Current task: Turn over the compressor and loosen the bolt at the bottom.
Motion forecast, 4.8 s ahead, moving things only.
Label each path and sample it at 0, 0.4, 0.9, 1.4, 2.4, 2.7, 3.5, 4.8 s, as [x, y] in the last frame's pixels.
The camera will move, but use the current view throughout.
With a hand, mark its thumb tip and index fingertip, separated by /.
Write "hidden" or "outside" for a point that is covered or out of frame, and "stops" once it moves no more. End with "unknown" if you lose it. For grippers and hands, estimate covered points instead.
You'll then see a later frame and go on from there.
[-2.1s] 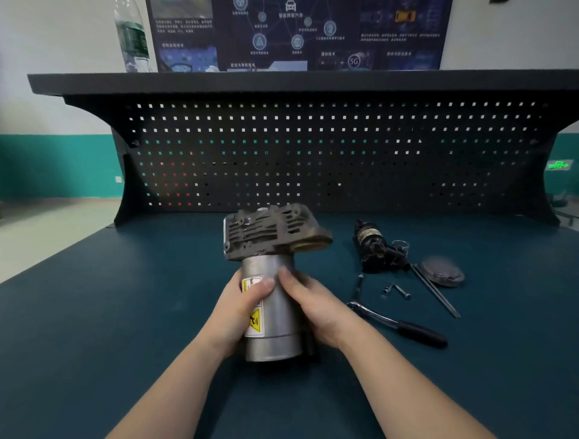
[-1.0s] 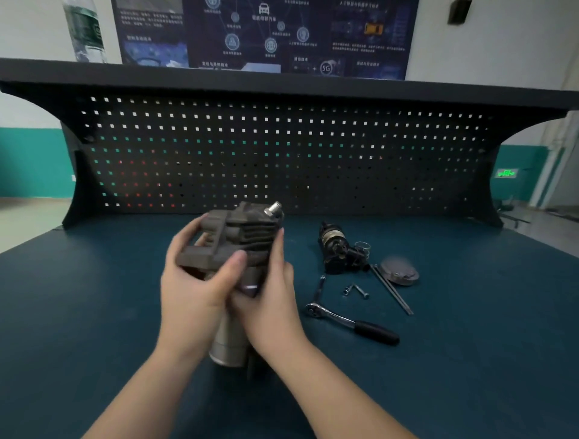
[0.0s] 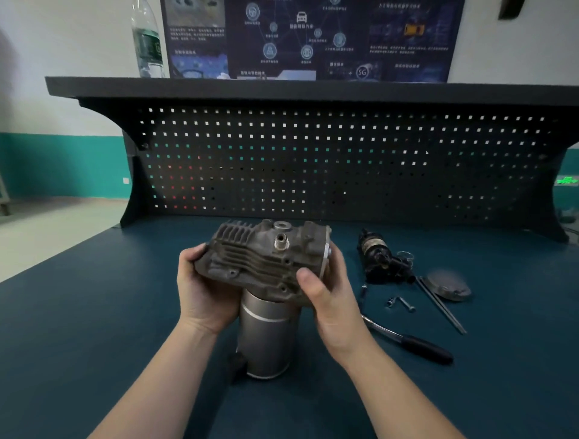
silver compressor with finned head: [270, 294] [273, 291] [288, 299] [257, 303] [286, 309] [265, 290] [286, 314] [296, 306]
black-handled ratchet wrench: [403, 339] [403, 339] [403, 339] [403, 339] [403, 339] [403, 339] [403, 339] [395, 324]
left hand: [209, 244]/[235, 235] [222, 240]/[249, 232] [201, 236]/[246, 229] [204, 248]/[231, 239] [242, 297]/[246, 281] [230, 258]/[246, 253] [279, 236]/[252, 244] [330, 278]/[295, 217]
right hand: [289, 274]/[304, 241] [280, 280]/[306, 250] [265, 282]/[281, 242] [231, 312]/[247, 251] [273, 353]/[261, 286] [257, 317]/[254, 254] [262, 276]/[293, 259] [356, 307]/[372, 309]

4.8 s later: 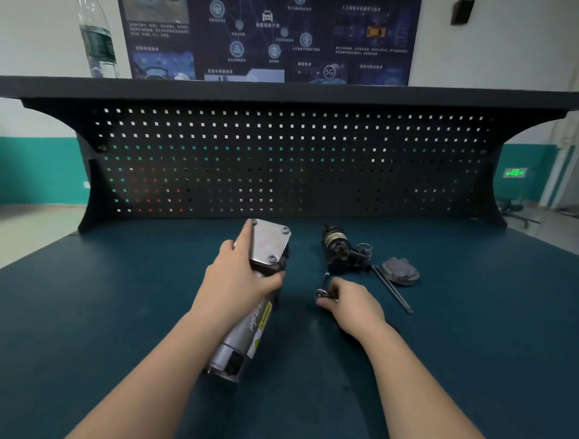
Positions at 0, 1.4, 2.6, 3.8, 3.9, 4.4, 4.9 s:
silver compressor with finned head: [253, 299] [238, 295] stops
black-handled ratchet wrench: [348, 310] [444, 303] [453, 322] [414, 316] [415, 316] [413, 315] [405, 309]
chrome extension bar with dark tip: [326, 281] [376, 278] [369, 277] [358, 306] stops
left hand: [285, 271]/[251, 214] [357, 281]/[352, 288] [365, 275]/[368, 282] [358, 285]/[349, 270] [367, 284]/[356, 273] [364, 267]/[370, 271] [366, 260]/[383, 270]
right hand: [316, 297]/[330, 297] [394, 255]/[403, 277] [429, 284]/[406, 268] [390, 276]/[388, 283] [393, 275]/[389, 282] [386, 269]/[379, 275] [388, 267]/[382, 262]

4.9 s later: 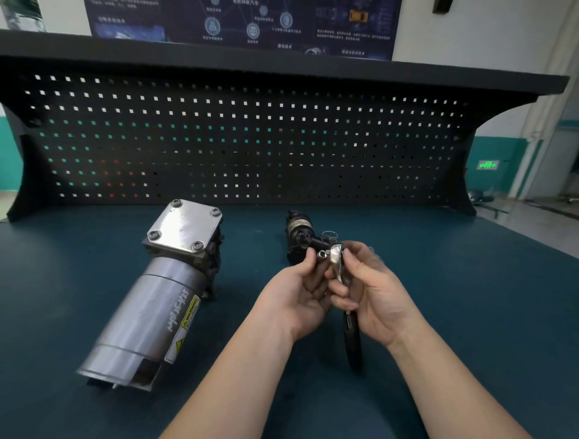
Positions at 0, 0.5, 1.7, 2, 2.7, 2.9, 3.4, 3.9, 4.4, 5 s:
silver compressor with finned head: [163, 291] [163, 291] [168, 294] [164, 293] [162, 292] [160, 293] [161, 293] [154, 295] [157, 291] [151, 289]
black-handled ratchet wrench: [347, 306] [347, 312] [259, 256] [250, 262] [254, 273] [245, 281] [254, 247] [246, 256] [253, 226] [249, 211]
short chrome socket bit: [322, 254] [321, 256] [195, 234] [189, 237] [195, 236] [193, 236] [192, 234] hidden hidden hidden
left hand: [319, 248]/[336, 259] [323, 249]/[330, 255] [193, 260]/[193, 215] [192, 260]/[190, 217] [189, 260]/[188, 220] [189, 259]/[184, 220] [188, 259]/[183, 221] [200, 228]/[207, 233] [197, 219]/[204, 232] [196, 221]/[195, 225]
right hand: [340, 256]/[334, 250] [337, 257]/[341, 259] [203, 239]/[211, 227] [196, 239]/[206, 229] [201, 236]/[215, 232] [200, 234]/[213, 232] [200, 238]/[213, 220] [193, 257]/[211, 242] [261, 226]/[248, 225] [257, 190]/[265, 207]

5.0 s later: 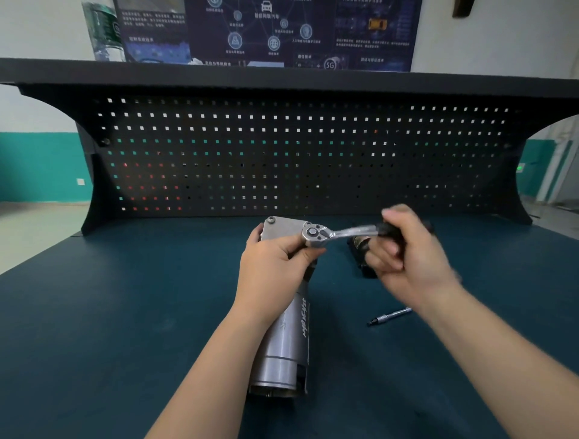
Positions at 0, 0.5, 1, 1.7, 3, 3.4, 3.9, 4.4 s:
black-handled ratchet wrench: [373, 231] [370, 225] [359, 216] [361, 220] [375, 258] [370, 228] [368, 224] [379, 254]
left hand: [320, 241]/[329, 246] [318, 247]/[329, 256] [319, 245]/[328, 241] [318, 249]/[330, 244] [317, 246]/[327, 253] [320, 245]/[332, 245] [316, 245]/[331, 239] [329, 241]/[339, 236]
right hand: [378, 210]/[396, 228] [368, 205]/[380, 221] [358, 199]/[370, 214] [355, 205]/[364, 221] [354, 231]/[353, 252] [361, 223]/[377, 235] [362, 218]/[370, 225] [357, 241]/[366, 247]

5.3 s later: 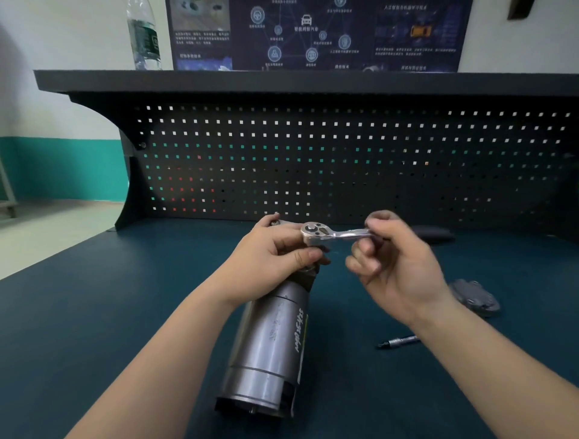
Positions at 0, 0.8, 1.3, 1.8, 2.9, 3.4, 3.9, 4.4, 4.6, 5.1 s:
black-handled ratchet wrench: [375, 234] [373, 240] [382, 244] [379, 235] [376, 237] [375, 228] [382, 234] [383, 236] [389, 261] [385, 263]
left hand: [323, 247]/[334, 248] [315, 244]/[328, 247] [326, 251]/[339, 250] [323, 247]/[337, 249] [329, 251]/[340, 252] [324, 247]/[337, 251] [327, 251]/[341, 246] [328, 248]/[342, 250] [330, 249]/[336, 249] [334, 252]/[340, 255]
right hand: [363, 225]/[373, 235] [361, 236]/[373, 242] [375, 238]/[383, 243] [374, 230]/[377, 230] [371, 230]/[370, 234] [370, 218]/[378, 229] [369, 222]/[377, 234] [369, 221]/[375, 235] [361, 244]/[375, 263] [355, 246]/[358, 259]

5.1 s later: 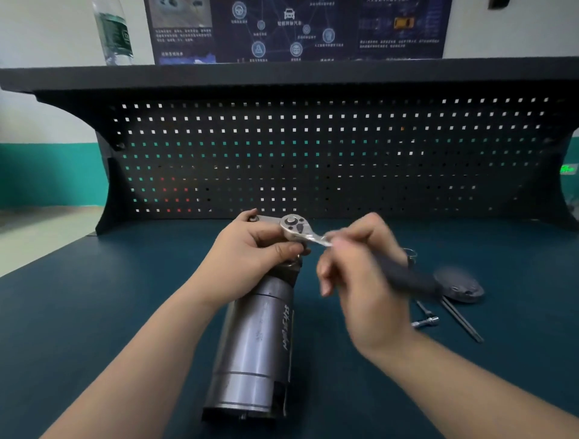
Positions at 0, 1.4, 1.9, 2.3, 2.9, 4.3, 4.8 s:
silver compressor with finned head: [260, 315] [263, 314] [262, 316] [262, 315] [263, 315] [250, 349] [250, 349]
black-handled ratchet wrench: [357, 253] [363, 237] [359, 232] [356, 220] [346, 210] [370, 230] [380, 245]
left hand: [308, 245]/[315, 247] [300, 239]/[311, 247] [309, 246]/[317, 246] [312, 251]/[325, 244] [322, 269]/[318, 245] [305, 272]/[315, 260] [306, 273]/[321, 252]
right hand: [327, 237]/[330, 250] [329, 225]/[335, 232] [346, 216]/[365, 235] [339, 205]/[363, 216] [328, 196]/[358, 210] [371, 191]/[371, 217] [373, 226]/[392, 241]

